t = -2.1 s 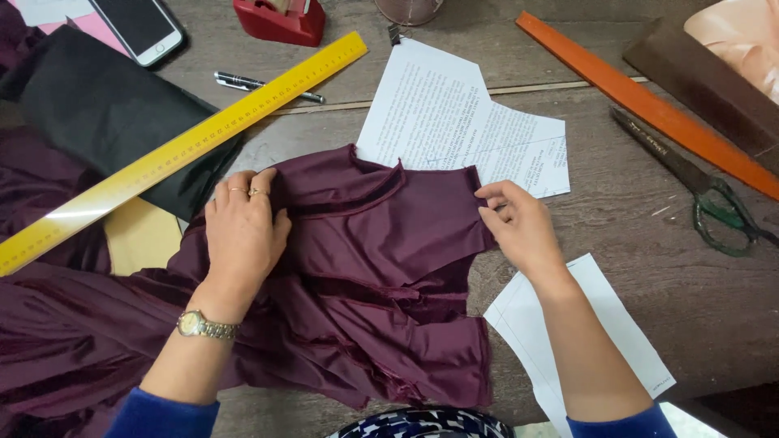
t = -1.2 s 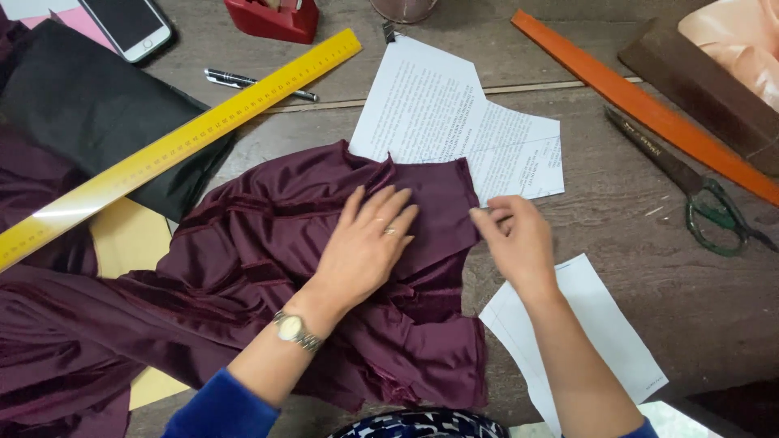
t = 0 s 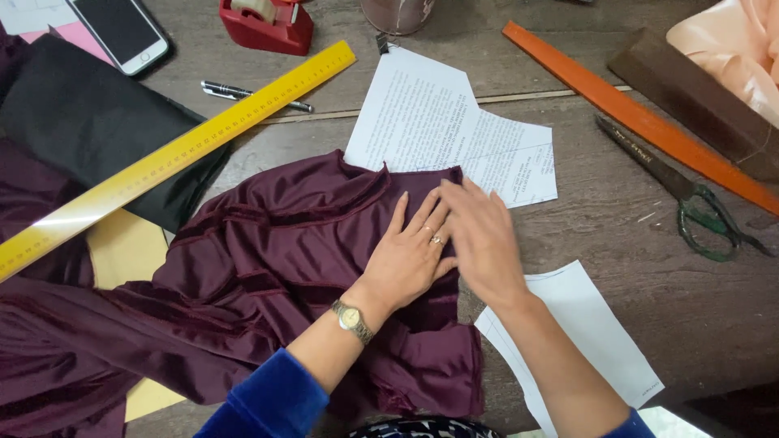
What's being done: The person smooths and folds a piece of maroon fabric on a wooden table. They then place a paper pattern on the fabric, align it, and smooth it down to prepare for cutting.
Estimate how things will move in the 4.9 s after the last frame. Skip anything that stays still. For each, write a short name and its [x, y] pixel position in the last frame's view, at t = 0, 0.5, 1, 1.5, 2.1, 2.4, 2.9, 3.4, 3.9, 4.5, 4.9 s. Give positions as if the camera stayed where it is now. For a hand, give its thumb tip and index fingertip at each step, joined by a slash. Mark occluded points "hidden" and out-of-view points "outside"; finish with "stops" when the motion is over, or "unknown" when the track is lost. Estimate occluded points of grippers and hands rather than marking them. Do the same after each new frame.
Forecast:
maroon satin fabric: [314, 282] [306, 291] [307, 292] [302, 292] [328, 301] stops
paper pattern with printed text: [441, 134] [441, 134] [441, 134] [441, 134] [441, 134] [441, 134] [449, 136] [545, 34] [326, 210] [342, 209] [347, 206]
left hand: [461, 265]/[454, 213] [389, 301]/[361, 243] [365, 235]/[373, 207] [352, 219]/[348, 179] [300, 233]/[292, 194] [326, 150]/[313, 129] [361, 126]/[344, 116] [379, 63]/[365, 39] [275, 263]/[250, 229] [298, 258]/[285, 238] [306, 255]/[287, 231]
right hand: [457, 215]/[446, 189] [445, 225]/[450, 180] [448, 219]/[452, 179] [426, 235]/[437, 189] [493, 211]/[498, 176] [561, 174]/[581, 159] [548, 158]/[571, 155] [682, 98]/[697, 85] [459, 214]/[451, 218] [500, 211]/[486, 204] [494, 212]/[477, 201]

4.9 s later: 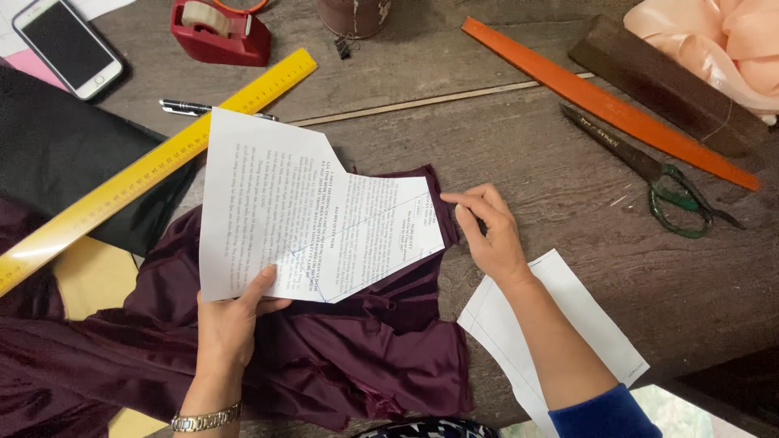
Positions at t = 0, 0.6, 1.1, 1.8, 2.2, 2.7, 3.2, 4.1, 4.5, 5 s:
left hand: [272, 268]/[253, 244] [277, 269]/[263, 251] [278, 276]/[264, 260] [281, 278]/[265, 258] [281, 277]/[266, 259] [283, 278]/[268, 259] [283, 278]/[272, 275] stops
right hand: [459, 208]/[443, 198] [450, 215]/[432, 208] [440, 225]/[432, 211] [449, 215]/[434, 208] [449, 215]/[434, 207] [437, 227]/[434, 208] stops

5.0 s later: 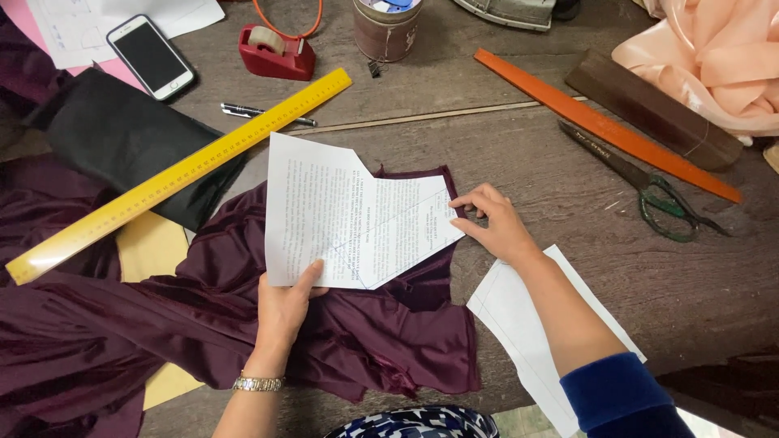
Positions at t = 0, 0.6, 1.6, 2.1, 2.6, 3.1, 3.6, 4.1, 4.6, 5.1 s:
paper pattern with printed text: [351, 215] [358, 209] [380, 191] [370, 191] stops
right hand: [454, 223]/[454, 207] [464, 211]/[455, 203] [459, 217]/[452, 203] [458, 220]/[446, 199] [455, 219]/[440, 187] stops

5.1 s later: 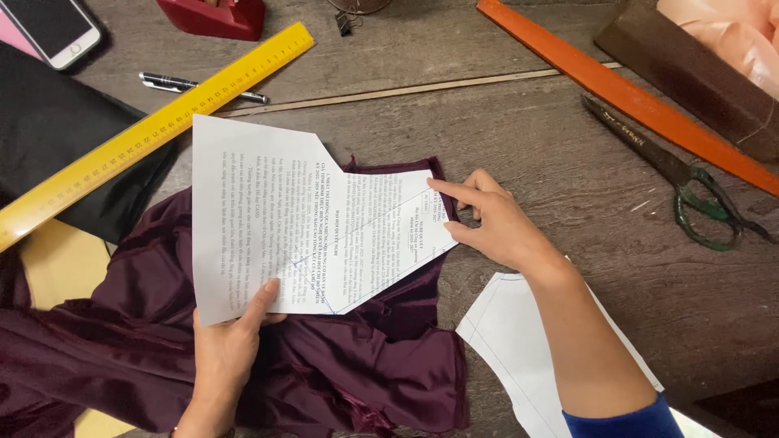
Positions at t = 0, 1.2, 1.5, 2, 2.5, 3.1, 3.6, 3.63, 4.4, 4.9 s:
maroon satin fabric: [288, 328] [288, 328] [288, 328] [288, 328] [267, 326] [257, 385] [296, 334] [298, 334] [270, 333] [256, 356]
paper pattern with printed text: [310, 223] [256, 167] [324, 91] [360, 98] stops
left hand: [274, 282]/[257, 263] [237, 236]/[218, 237] [292, 151]/[266, 149] [399, 245]/[335, 170] [395, 435]/[418, 396] [232, 437]/[248, 397] [315, 198]/[307, 186] [314, 199]/[303, 186] [208, 344]/[193, 361] [218, 394]/[191, 405]
right hand: [447, 225]/[429, 182] [471, 201]/[459, 177] [540, 210]/[533, 191] [542, 268]/[536, 253] [468, 233]/[438, 222] [501, 308]/[491, 318] [508, 299]/[499, 286] [510, 304]/[503, 287] [502, 317]/[493, 293] [496, 299]/[493, 278]

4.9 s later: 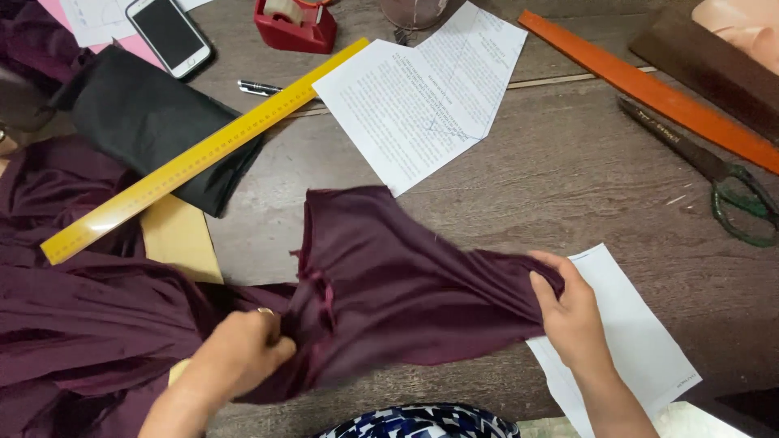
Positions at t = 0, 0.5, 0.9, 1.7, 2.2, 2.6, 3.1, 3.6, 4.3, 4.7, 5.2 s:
maroon satin fabric: [316, 316] [321, 326] [326, 317] [337, 312] [343, 319] [210, 316] stops
white lined paper pattern: [605, 338] [605, 338] [605, 338] [605, 338] [623, 343] [524, 326] [387, 302] [358, 312] [346, 310] [345, 303] [347, 303]
left hand: [287, 343]/[265, 349] [342, 255]/[340, 228] [362, 204]/[355, 196] [389, 264]/[396, 212] [389, 265]/[389, 211] [342, 314]/[332, 279] [256, 259]/[308, 253] [310, 245]/[308, 257] [318, 236]/[304, 256] [316, 235]/[307, 232] [315, 238]/[318, 211]
right hand: [532, 274]/[530, 256] [495, 263]/[489, 239] [358, 296]/[354, 269] [515, 266]/[517, 250] [617, 316]/[651, 274] unknown

